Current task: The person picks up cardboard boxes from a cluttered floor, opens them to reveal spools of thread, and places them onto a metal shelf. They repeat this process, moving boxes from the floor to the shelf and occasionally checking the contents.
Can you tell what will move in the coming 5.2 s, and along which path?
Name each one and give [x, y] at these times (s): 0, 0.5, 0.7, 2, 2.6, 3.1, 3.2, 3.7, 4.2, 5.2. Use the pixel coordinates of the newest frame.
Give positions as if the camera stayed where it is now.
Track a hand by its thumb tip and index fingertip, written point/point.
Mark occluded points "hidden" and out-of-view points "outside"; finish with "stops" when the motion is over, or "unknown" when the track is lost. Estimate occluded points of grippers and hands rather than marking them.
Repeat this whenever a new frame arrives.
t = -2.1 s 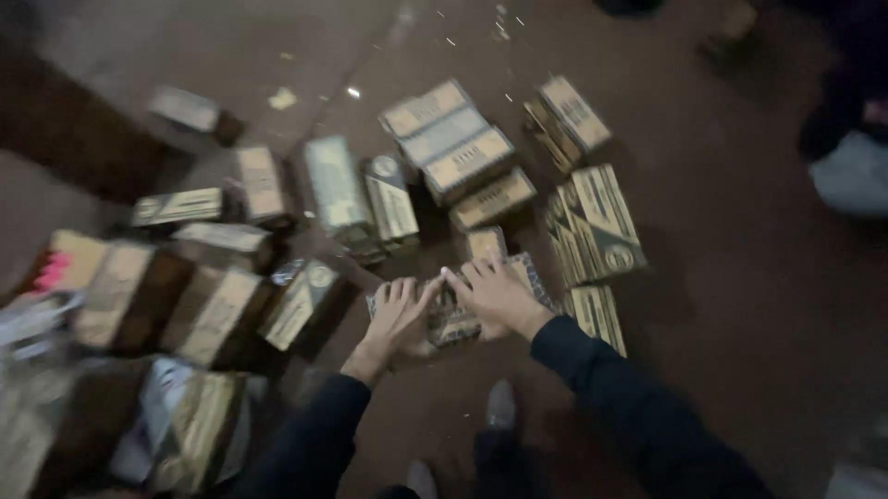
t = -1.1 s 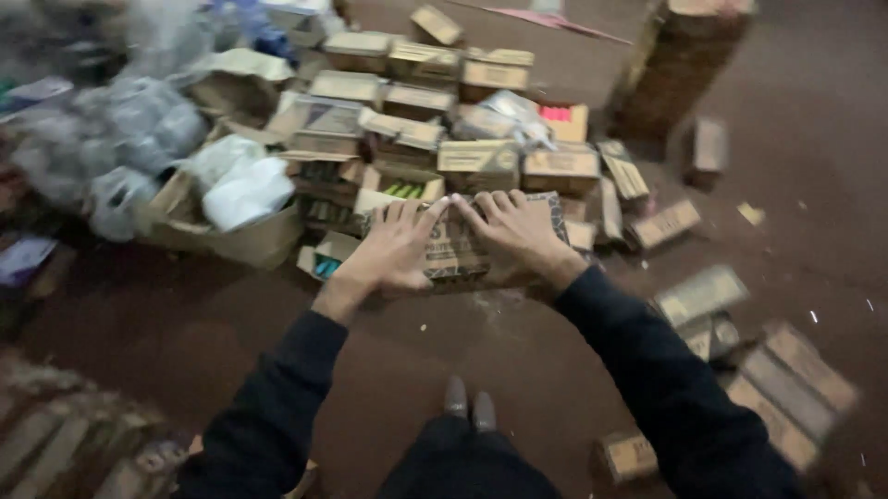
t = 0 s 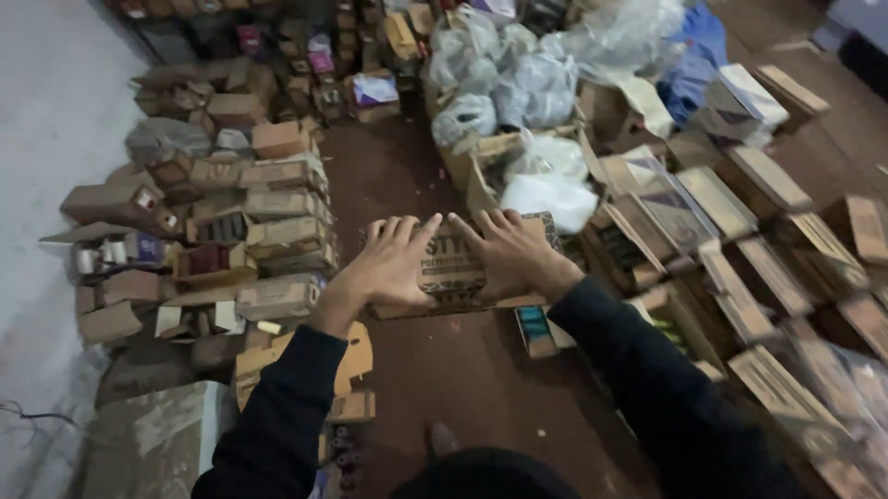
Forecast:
brown STYLO thread box: [461, 263] [417, 171] [409, 130] [286, 11] outside outside outside outside outside outside
left hand: [437, 303]/[440, 214] [403, 196]/[394, 124] [399, 148]/[383, 84] [261, 12]/outside outside outside outside outside outside outside
right hand: [478, 304]/[447, 208] [434, 196]/[400, 119] [430, 151]/[391, 77] [301, 20]/outside outside outside outside outside outside outside

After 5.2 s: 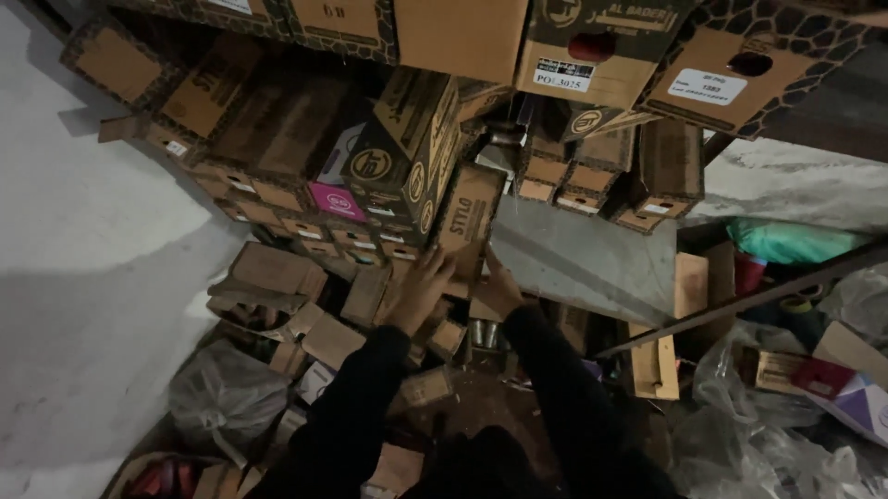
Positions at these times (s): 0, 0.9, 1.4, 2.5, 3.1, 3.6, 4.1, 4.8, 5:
brown STYLO thread box: [462, 229] [480, 208] [484, 204] [478, 207] [478, 207] [478, 207] hidden hidden hidden
left hand: [451, 271]/[455, 257] [460, 254]/[470, 241] [464, 255]/[474, 237] [476, 272]/[468, 243] [564, 349]/[560, 309] outside outside outside outside
right hand: [458, 253]/[476, 230] [487, 265]/[499, 235] [490, 274]/[493, 241] [493, 292]/[502, 259] [634, 383]/[664, 349] outside outside outside outside

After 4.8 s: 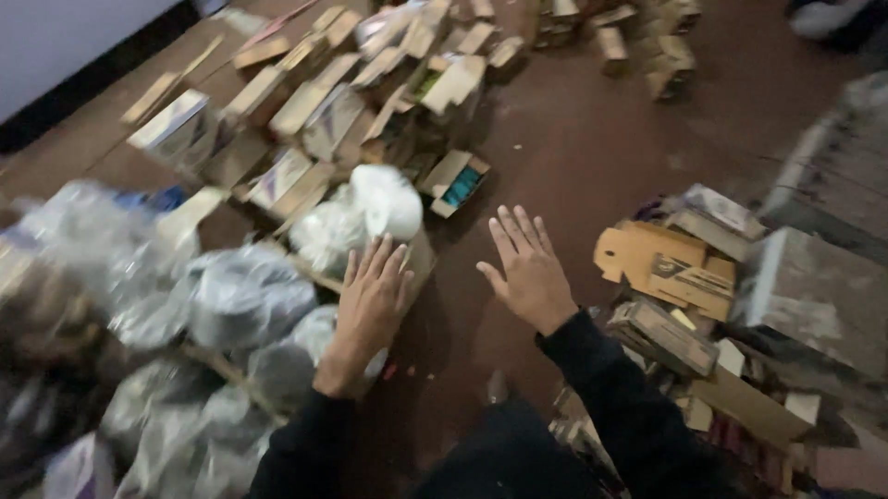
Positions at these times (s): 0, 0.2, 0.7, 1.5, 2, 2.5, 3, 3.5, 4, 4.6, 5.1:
left hand: [413, 274]/[406, 246] [461, 226]/[457, 201] [537, 113]/[533, 93] outside outside outside outside outside outside [610, 23]/[609, 11] [611, 46]/[611, 34]
right hand: [478, 263]/[493, 221] [524, 232]/[543, 194] [586, 110]/[603, 81] outside outside outside outside outside outside [617, 26]/[621, 18] [618, 52]/[623, 42]

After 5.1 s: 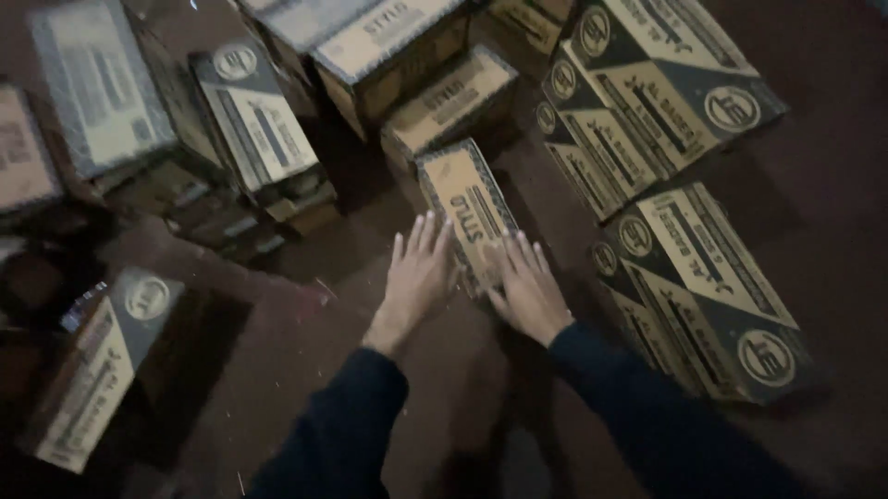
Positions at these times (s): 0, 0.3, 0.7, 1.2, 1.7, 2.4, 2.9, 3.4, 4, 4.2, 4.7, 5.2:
brown STYLO box of gold thread spools: [470, 215] [472, 220] [471, 227] [465, 230] [473, 246] [477, 276] [478, 275] [481, 266] stops
left hand: [463, 268]/[452, 220] [474, 277]/[465, 236] [459, 284]/[445, 249] [457, 296]/[434, 262] [428, 311]/[436, 265] [443, 307]/[450, 263] [440, 309]/[454, 262] [434, 244]/[432, 215] [422, 275]/[413, 235] [422, 286]/[409, 242] [373, 261]/[361, 235] [384, 270]/[390, 256]
right hand: [491, 290]/[497, 246] [476, 309]/[498, 254] [443, 332]/[462, 290] [493, 283]/[475, 265] [461, 300]/[464, 295] [481, 312]/[477, 277] [485, 313]/[478, 267] [507, 241]/[509, 224] [523, 251]/[541, 215] [511, 275]/[532, 226] [562, 262]/[569, 233] [539, 284]/[535, 281]

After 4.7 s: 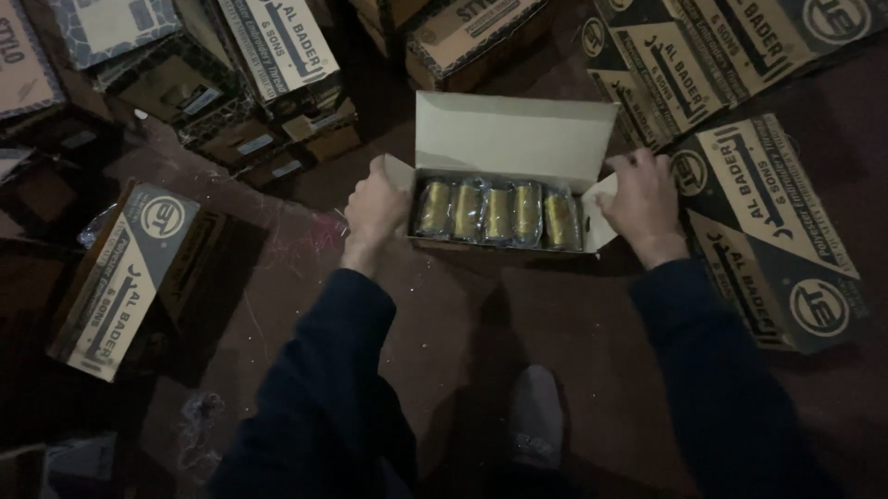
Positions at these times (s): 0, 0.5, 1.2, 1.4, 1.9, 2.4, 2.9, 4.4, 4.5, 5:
left hand: [398, 189]/[384, 161] [408, 201]/[414, 186] [416, 211]/[401, 189] [422, 218]/[406, 192] [430, 186]/[404, 145] [447, 209]/[448, 204] [455, 214]/[458, 193] [481, 241]/[488, 222] stops
right hand: [600, 197]/[610, 165] [575, 219]/[571, 216] [541, 221]/[559, 203] [532, 223]/[549, 215] [554, 215]/[559, 195] [562, 217]/[559, 212] [527, 141]/[547, 93] [525, 240]/[517, 219] [524, 241]/[516, 219] [537, 250]/[524, 220]

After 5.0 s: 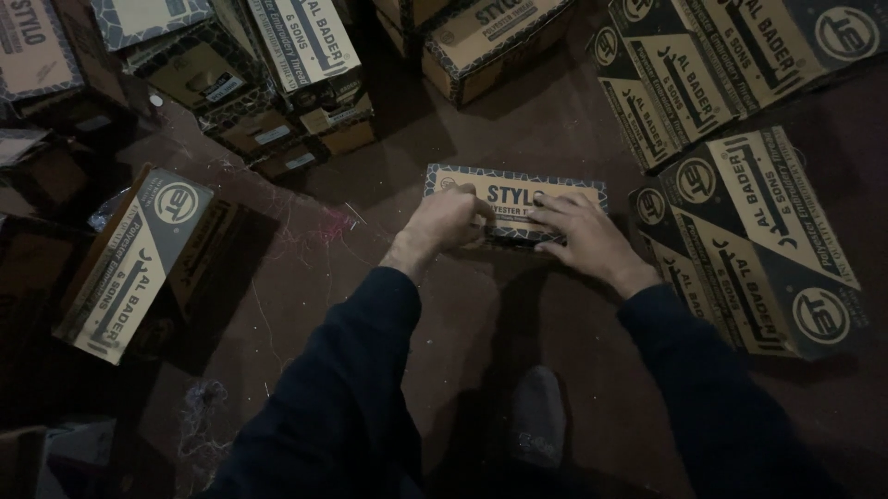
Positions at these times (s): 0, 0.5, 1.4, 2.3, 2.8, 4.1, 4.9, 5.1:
left hand: [480, 236]/[491, 221] [482, 241]/[495, 226] [484, 246]/[496, 224] [474, 238]/[482, 226] [492, 241]/[496, 230] [483, 243]/[510, 177] [464, 248]/[508, 179] [468, 244]/[505, 176]
right hand: [539, 247]/[528, 218] [558, 247]/[554, 218] [587, 256]/[572, 226] [552, 253]/[551, 216] [576, 234]/[609, 200] [536, 253]/[516, 181] [536, 254]/[513, 186] [538, 249]/[514, 189]

